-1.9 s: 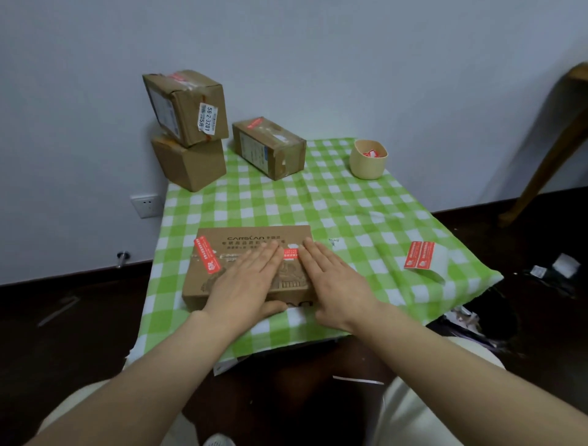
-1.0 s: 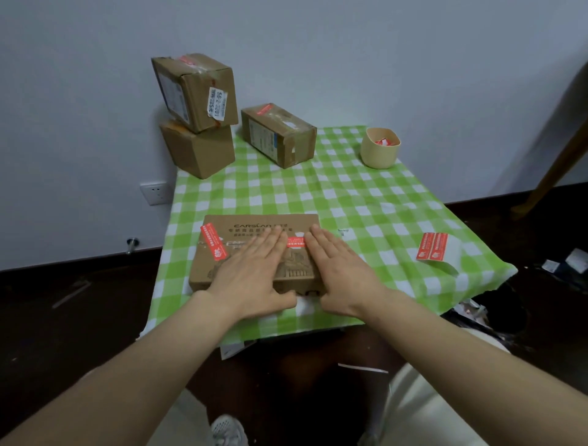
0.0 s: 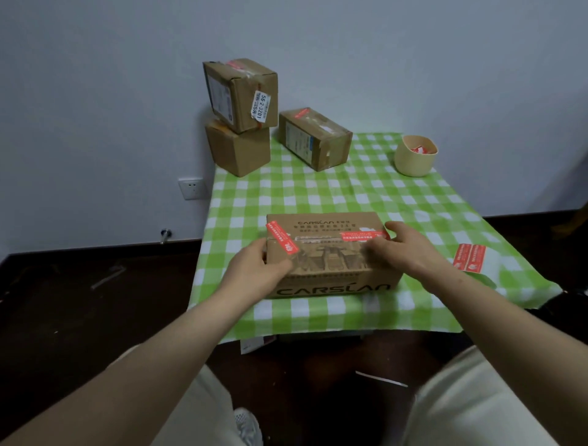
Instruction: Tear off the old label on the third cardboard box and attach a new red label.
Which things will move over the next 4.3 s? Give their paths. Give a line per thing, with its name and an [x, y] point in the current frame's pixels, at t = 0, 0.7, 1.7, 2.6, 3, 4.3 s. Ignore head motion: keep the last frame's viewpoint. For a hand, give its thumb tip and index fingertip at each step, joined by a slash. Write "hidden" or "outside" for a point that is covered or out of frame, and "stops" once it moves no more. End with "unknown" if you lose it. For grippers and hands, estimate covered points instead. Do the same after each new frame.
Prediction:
flat CARSLAN cardboard box: [329, 254] [317, 260] [319, 261] [324, 260] stops
red label with white print: [283, 238] [283, 238] [258, 248] [264, 245] [268, 245] [268, 242]
left hand: [301, 260]/[289, 242] [304, 275]/[289, 242] stops
right hand: [368, 239]/[380, 226] [278, 219]/[277, 220] [271, 223]/[276, 225] [280, 223]/[279, 225] [284, 222]/[283, 223] [293, 221]/[286, 223]

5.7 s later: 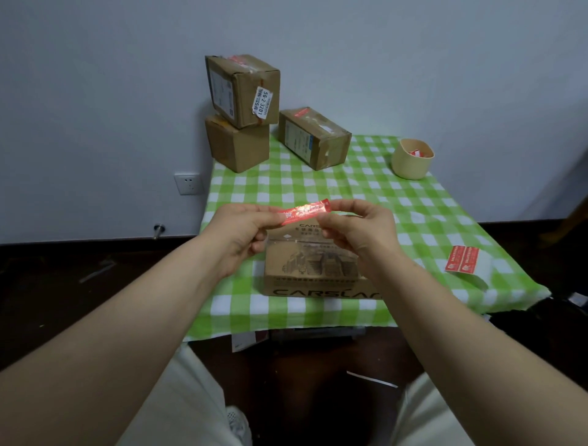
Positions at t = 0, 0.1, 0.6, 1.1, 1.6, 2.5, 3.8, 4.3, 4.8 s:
red label with white print: [304, 212] [304, 210] [300, 215] [298, 226] [292, 238] [294, 242] stops
left hand: [286, 222]/[287, 218] [286, 219]/[287, 214] [281, 219]/[285, 213] [280, 227]/[279, 223] [282, 235]/[268, 229] [281, 238]/[264, 230] [276, 232]/[282, 203] [293, 292]/[292, 226] [300, 291]/[282, 210]
right hand: [315, 219]/[322, 208] [314, 222]/[323, 204] [313, 210]/[324, 213] [318, 226]/[325, 221] [311, 233]/[326, 218] [308, 238]/[324, 221] [327, 249]/[312, 212] [326, 291]/[308, 229] [316, 281]/[326, 212]

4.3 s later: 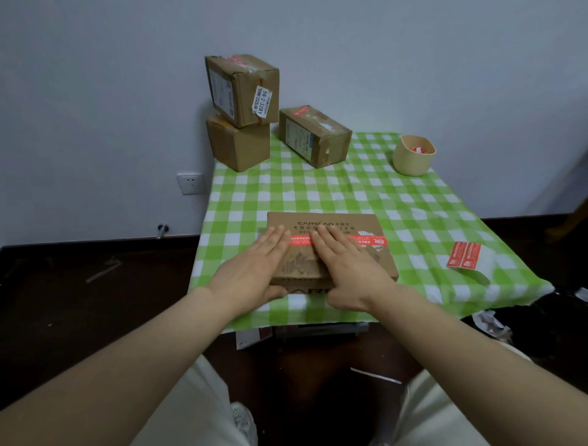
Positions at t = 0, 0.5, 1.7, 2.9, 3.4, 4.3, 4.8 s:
flat CARSLAN cardboard box: [327, 252] [327, 252] [327, 252] [327, 252] [327, 252] [317, 200] [318, 220]
red label with white print: [300, 240] [300, 240] [300, 240] [300, 240] [300, 240] [283, 203] hidden
left hand: [294, 289]/[292, 224] [301, 288]/[283, 208] [284, 290]/[291, 225] [287, 290]/[287, 225] [261, 239]/[267, 251] [233, 152]/[259, 181] [259, 207]/[258, 197]
right hand: [328, 288]/[309, 226] [317, 277]/[326, 210] [305, 294]/[295, 228] [319, 292]/[304, 227] [399, 237]/[394, 246] [408, 180]/[385, 185] [385, 200]/[371, 198]

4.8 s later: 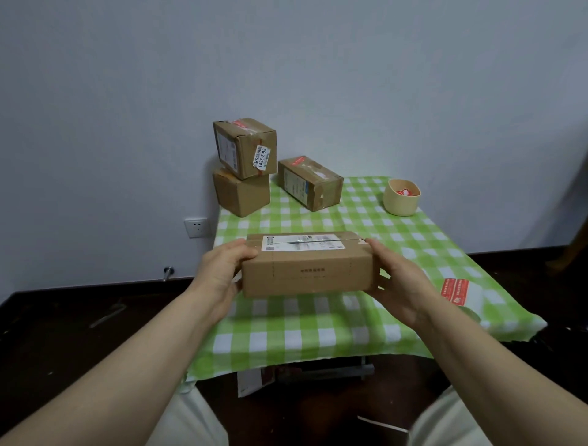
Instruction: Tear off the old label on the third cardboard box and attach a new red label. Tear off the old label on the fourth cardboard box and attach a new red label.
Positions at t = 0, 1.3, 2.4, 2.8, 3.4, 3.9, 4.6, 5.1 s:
flat CARSLAN cardboard box: [308, 263] [335, 251] [335, 212] [375, 157] [358, 172] [343, 188] stops
taped cardboard box with blue-and-white shipping label: [310, 183] [310, 183] [310, 183] [310, 183] [310, 183] [310, 183] [297, 184] [318, 237]
red label with white print: [299, 161] [299, 161] [299, 161] [299, 161] [299, 161] [299, 161] [299, 161] [297, 203]
left hand: [257, 253]/[256, 244] [287, 271]/[288, 221] [282, 182]/[285, 193] [290, 188]/[287, 194] [291, 196]/[288, 201] [284, 200]/[283, 205] [261, 208]/[260, 208] [260, 225]/[260, 225]
right hand: [367, 243]/[356, 242] [415, 236]/[374, 251] [380, 223]/[371, 227] [378, 170]/[384, 174] [357, 172]/[370, 175] [353, 190]/[358, 192] [283, 189]/[320, 162] [335, 263]/[354, 200]

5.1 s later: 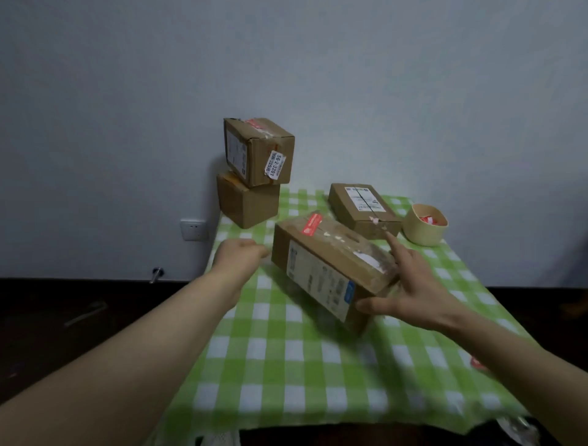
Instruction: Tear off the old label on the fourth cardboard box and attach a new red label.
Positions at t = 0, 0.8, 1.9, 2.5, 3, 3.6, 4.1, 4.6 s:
taped cardboard box with blue-and-white shipping label: [335, 271] [347, 358] [346, 359] [347, 358] [347, 358] [348, 357] stops
red label with white print: [312, 224] [303, 315] stops
left hand: [267, 248]/[267, 247] [297, 312]/[277, 274] [291, 310]/[279, 284] [295, 316]/[281, 277] stops
right hand: [357, 311]/[383, 230] [318, 298]/[310, 293] [289, 288]/[285, 283] [314, 291]/[306, 285] [289, 288]/[284, 285] [293, 289]/[295, 282] [296, 294]/[291, 288] [298, 290]/[302, 286]

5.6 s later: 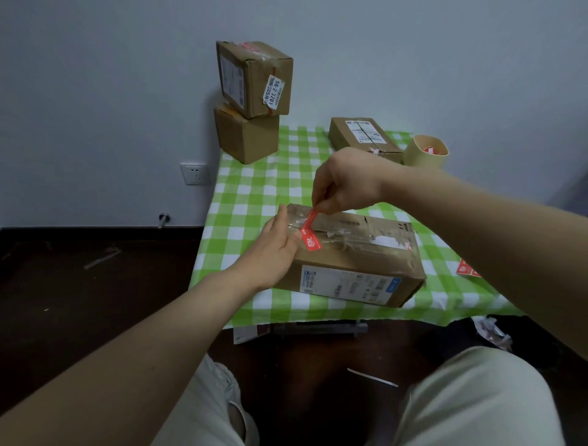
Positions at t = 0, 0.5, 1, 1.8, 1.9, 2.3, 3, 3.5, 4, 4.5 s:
red label with white print: [309, 231] [313, 229] [320, 225] [352, 213] [352, 211] [384, 199] [385, 192] [399, 197] [412, 172] [423, 151]
left hand: [301, 227]/[286, 199] [300, 227]/[286, 200] [300, 226]/[284, 198] [349, 180]/[343, 195] [361, 203]/[343, 194] [373, 198]/[360, 185] [391, 193]/[391, 190] [393, 189]/[391, 194] [414, 175]/[423, 171] [420, 151]/[431, 153]
right hand: [318, 205]/[312, 202] [321, 202]/[315, 199] [330, 197]/[324, 195] [362, 208]/[369, 216] [367, 209]/[367, 220] [388, 206]/[393, 219] [400, 204]/[392, 210] [413, 205]/[405, 193] [420, 175]/[418, 174] [435, 151]/[431, 143]

